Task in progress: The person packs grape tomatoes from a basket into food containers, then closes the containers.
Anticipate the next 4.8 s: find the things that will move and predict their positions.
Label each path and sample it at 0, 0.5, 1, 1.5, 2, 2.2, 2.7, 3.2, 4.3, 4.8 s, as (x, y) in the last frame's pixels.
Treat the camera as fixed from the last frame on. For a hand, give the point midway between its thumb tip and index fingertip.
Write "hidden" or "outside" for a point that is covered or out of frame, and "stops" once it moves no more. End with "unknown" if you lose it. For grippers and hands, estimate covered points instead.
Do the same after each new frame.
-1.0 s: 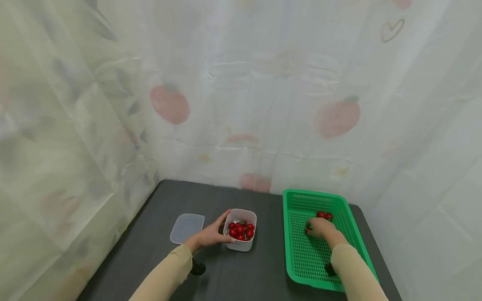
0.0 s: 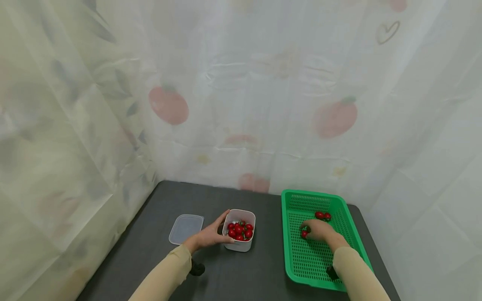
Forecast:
red grape tomato: (304, 234) (303, 234) (299, 219) (286, 210) (267, 213) (262, 215) (251, 219) (246, 224) hidden hidden
right hand: (298, 234) (299, 235) (293, 221) (279, 211) (262, 214) (256, 216) (245, 221) (240, 226) (254, 216) (285, 212)

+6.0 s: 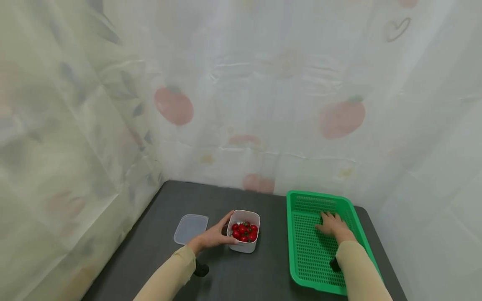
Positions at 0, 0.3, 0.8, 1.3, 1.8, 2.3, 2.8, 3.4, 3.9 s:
red grape tomato: hidden hidden hidden (323, 225) (316, 235) (317, 236) (316, 232) (310, 215) (287, 214)
right hand: (315, 221) (318, 221) (320, 223) (320, 228) (312, 235) (312, 237) (312, 235) (304, 217) (282, 215)

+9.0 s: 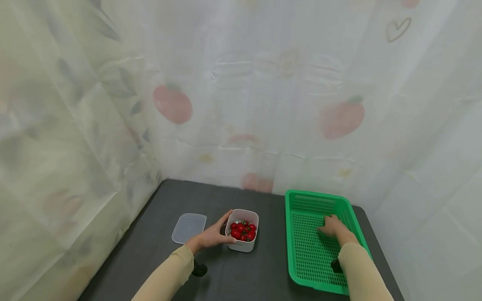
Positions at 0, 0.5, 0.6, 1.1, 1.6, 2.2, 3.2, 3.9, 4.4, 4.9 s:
red grape tomato: hidden (322, 225) (321, 226) (319, 228) (314, 231) (316, 233) (310, 239) (303, 221) (282, 210) (264, 210)

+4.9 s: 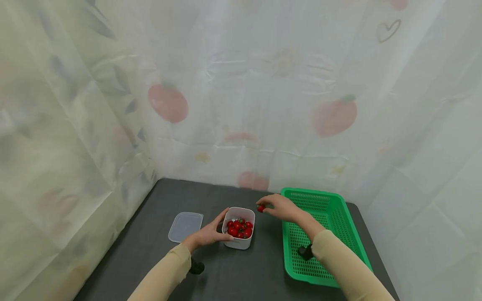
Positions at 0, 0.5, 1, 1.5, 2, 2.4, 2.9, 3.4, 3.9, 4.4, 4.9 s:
red grape tomato: (261, 207) (251, 210) (247, 213) (247, 219) (248, 223) stops
left hand: (225, 223) (225, 223) (225, 222) (224, 223) (224, 223) (225, 223) (218, 221) (187, 217) (164, 219) stops
right hand: (255, 209) (244, 211) (241, 215) (241, 218) (241, 217) (240, 217) (238, 218) (217, 223) (191, 244) (195, 244) (195, 238)

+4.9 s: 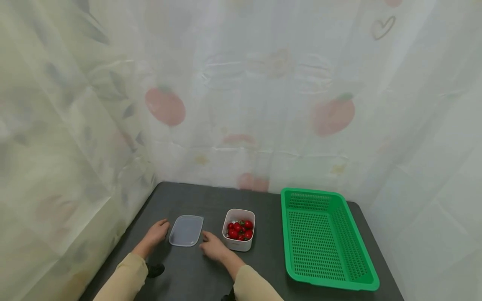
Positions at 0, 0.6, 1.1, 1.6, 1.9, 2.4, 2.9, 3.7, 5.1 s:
translucent square plastic lid: (186, 231) (186, 230) (185, 228) (194, 204) (208, 198) (229, 197) (237, 204) (239, 214) (238, 225)
left hand: (160, 223) (165, 222) (164, 218) (171, 198) (185, 193) (207, 197) (218, 203) (220, 219) (219, 233)
right hand: (195, 241) (194, 238) (188, 236) (200, 214) (216, 205) (237, 203) (246, 206) (246, 221) (243, 234)

